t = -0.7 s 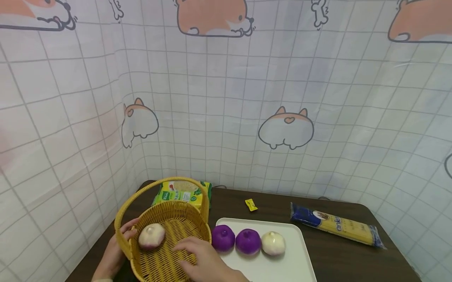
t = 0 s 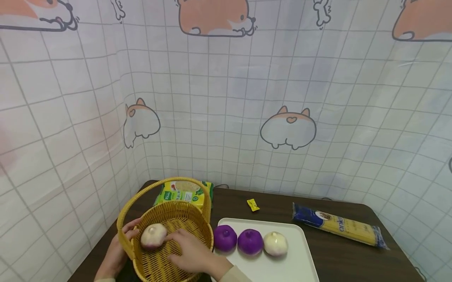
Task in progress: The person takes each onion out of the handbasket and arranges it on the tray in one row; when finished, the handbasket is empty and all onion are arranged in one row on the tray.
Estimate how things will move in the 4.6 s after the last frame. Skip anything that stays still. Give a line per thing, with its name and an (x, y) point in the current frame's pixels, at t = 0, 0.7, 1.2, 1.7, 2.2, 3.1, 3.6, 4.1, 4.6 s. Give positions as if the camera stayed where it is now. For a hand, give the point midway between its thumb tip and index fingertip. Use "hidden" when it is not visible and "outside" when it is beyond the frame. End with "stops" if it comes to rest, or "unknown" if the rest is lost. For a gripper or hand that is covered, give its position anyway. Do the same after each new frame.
white onion with purple base: (153, 237) (153, 237) (152, 235) (152, 241) (153, 247) (153, 253) (162, 246) (186, 241) (213, 242)
right hand: (169, 244) (165, 234) (158, 242) (157, 239) (156, 241) (155, 247) (162, 241) (184, 236) (211, 238)

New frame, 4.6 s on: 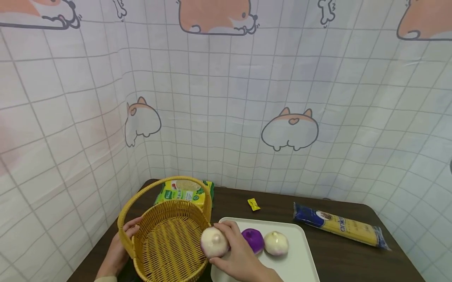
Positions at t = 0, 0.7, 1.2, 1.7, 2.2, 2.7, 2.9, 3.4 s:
white onion with purple base: (214, 242) (249, 245) (275, 244) (298, 241) (308, 244) (308, 247) (305, 248) (303, 247)
right hand: (211, 238) (246, 241) (271, 237) (294, 234) (304, 237) (304, 240) (301, 241) (299, 241)

